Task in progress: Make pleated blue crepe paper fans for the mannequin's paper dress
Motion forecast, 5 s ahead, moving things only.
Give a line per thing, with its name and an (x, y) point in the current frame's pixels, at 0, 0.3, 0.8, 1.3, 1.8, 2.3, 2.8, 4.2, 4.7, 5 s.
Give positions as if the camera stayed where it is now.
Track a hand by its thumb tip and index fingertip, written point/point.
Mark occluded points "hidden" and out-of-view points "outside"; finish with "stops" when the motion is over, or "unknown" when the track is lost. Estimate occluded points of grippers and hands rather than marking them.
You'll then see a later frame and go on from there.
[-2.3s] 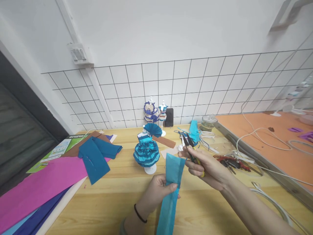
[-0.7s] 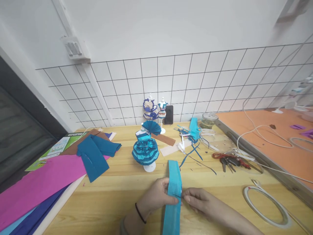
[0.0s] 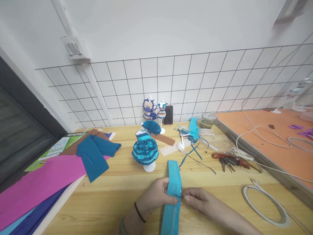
yellow and black thread snips: (180, 196) (180, 197) (180, 197) (180, 197) (180, 198) (177, 198) (176, 197) (193, 200) (201, 195) (200, 173)
light blue crepe paper strip with dark edge: (175, 180) (175, 180) (175, 181) (175, 181) (175, 181) (175, 182) (175, 182) (179, 188) stops
light blue crepe paper strip with dark edge: (170, 219) (170, 219) (170, 219) (170, 219) (169, 219) (169, 219) (169, 219) (166, 216) (169, 229) (172, 233)
left hand: (183, 206)/(180, 192) (183, 207)/(180, 192) (183, 207)/(181, 193) (183, 207)/(181, 193) (181, 208)/(180, 193) (183, 210)/(183, 193) (183, 211)/(183, 193) (168, 185)/(172, 165) (174, 187)/(180, 183) (172, 186)/(178, 180)

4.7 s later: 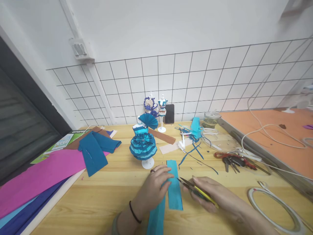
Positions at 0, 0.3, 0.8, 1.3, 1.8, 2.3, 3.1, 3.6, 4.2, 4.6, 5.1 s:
yellow and black thread snips: (198, 191) (200, 171) (209, 177) stops
light blue crepe paper strip with dark edge: (175, 186) (175, 186) (175, 186) (174, 188) (170, 182) (168, 201) (145, 186) (151, 189) (165, 194) (169, 201) (180, 216)
light blue crepe paper strip with dark edge: (156, 217) (160, 222) (157, 228) (154, 229) (148, 229) (148, 229) (145, 213) (155, 201) (177, 215) (183, 195) (181, 189)
left hand: (170, 183)/(177, 179) (169, 183)/(175, 177) (173, 191)/(177, 186) (172, 195)/(176, 189) (164, 171)/(164, 166) (173, 192)/(173, 175) (142, 194)/(154, 170) (146, 192)/(156, 172) (159, 196)/(166, 179) (169, 199)/(175, 185) (182, 217)/(183, 203)
right hand: (190, 178)/(185, 193) (202, 174)/(199, 172) (181, 176)/(182, 170) (172, 172)/(179, 182) (174, 175)/(181, 183) (182, 201)/(173, 196) (162, 186)/(160, 186) (172, 180)/(170, 182) (205, 207)/(198, 210) (194, 199)/(183, 194) (199, 199)/(193, 189)

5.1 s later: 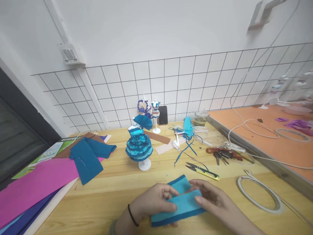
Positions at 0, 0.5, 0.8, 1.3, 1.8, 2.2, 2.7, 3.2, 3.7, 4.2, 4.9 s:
light blue crepe paper strip with dark edge: (179, 185) (174, 188) (173, 190) (174, 191) (174, 190) stops
left hand: (181, 211)/(182, 199) (162, 211)/(166, 185) (159, 212)/(162, 181) (160, 193)/(159, 178) (159, 207)/(161, 181) (154, 202)/(161, 179) (155, 204)/(162, 179) (153, 204)/(163, 182) (153, 204)/(163, 183) (153, 203)/(163, 184) (150, 202)/(162, 185)
right hand: (195, 192)/(190, 184) (193, 192)/(189, 183) (193, 193)/(187, 182) (192, 191)/(188, 182) (192, 191)/(187, 182) (193, 193)/(187, 184) (192, 193)/(188, 186) (193, 193)/(188, 184) (195, 189)/(190, 178) stops

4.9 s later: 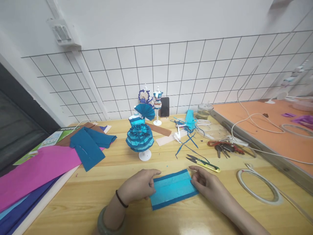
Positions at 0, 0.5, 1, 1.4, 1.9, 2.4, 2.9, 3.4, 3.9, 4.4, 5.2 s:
left hand: (150, 190)/(162, 175) (153, 194)/(162, 175) (153, 194)/(163, 173) (152, 194)/(162, 175) (163, 184)/(159, 165) (167, 199)/(163, 165) (167, 197)/(163, 165) (167, 198)/(163, 166) (167, 199)/(163, 166) (167, 197)/(163, 167) (158, 182)/(158, 183)
right hand: (193, 180)/(189, 169) (193, 180)/(190, 168) (192, 193)/(183, 185) (184, 201)/(175, 196) (184, 200)/(176, 196) (184, 200)/(177, 197) (194, 172)/(191, 166) (190, 176)/(185, 161) (190, 182)/(182, 164) (187, 178)/(181, 165) (192, 180)/(185, 162)

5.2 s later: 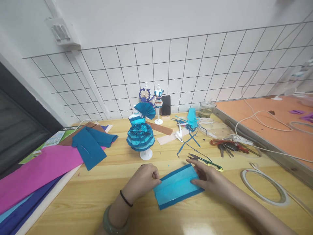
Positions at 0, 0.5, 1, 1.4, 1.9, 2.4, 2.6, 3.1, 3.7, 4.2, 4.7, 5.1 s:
light blue crepe paper strip with dark edge: (180, 193) (181, 191) (182, 187) (183, 184) (185, 181) (185, 181) (185, 181) (184, 179) (184, 178) (184, 176) (184, 172) (183, 173)
light blue crepe paper strip with dark edge: (176, 177) (177, 176) (178, 172) (180, 169) (182, 167) (183, 166) (182, 167) (182, 167) (182, 167) (183, 165) (183, 161) (182, 162)
left hand: (159, 181)/(159, 182) (161, 175)/(160, 177) (162, 178)/(161, 162) (161, 177)/(161, 155) (163, 171)/(161, 156) (164, 182)/(164, 174) (162, 176)/(164, 172) (162, 169)/(161, 162) (163, 169)/(161, 168) (163, 168)/(161, 170) (165, 163)/(158, 162) (165, 164)/(157, 161)
right hand: (194, 179)/(186, 162) (193, 176)/(187, 160) (194, 174)/(189, 158) (196, 171)/(191, 157) (198, 170)/(193, 156) (198, 171)/(192, 161) (198, 173)/(193, 167) (198, 174)/(193, 170) (198, 174)/(193, 170) (199, 170)/(194, 166) (200, 168)/(194, 157) (199, 167)/(194, 155)

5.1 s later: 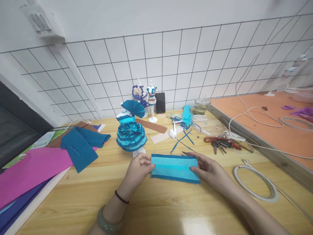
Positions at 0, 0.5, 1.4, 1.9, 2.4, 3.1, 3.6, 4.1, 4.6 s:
left hand: (157, 165)/(149, 161) (155, 168)/(149, 164) (153, 166)/(149, 164) (153, 169)/(149, 163) (152, 168)/(150, 163) (151, 165)/(151, 162) (153, 168)/(157, 164) stops
right hand: (191, 166)/(187, 154) (191, 166)/(186, 157) (190, 168)/(186, 160) stops

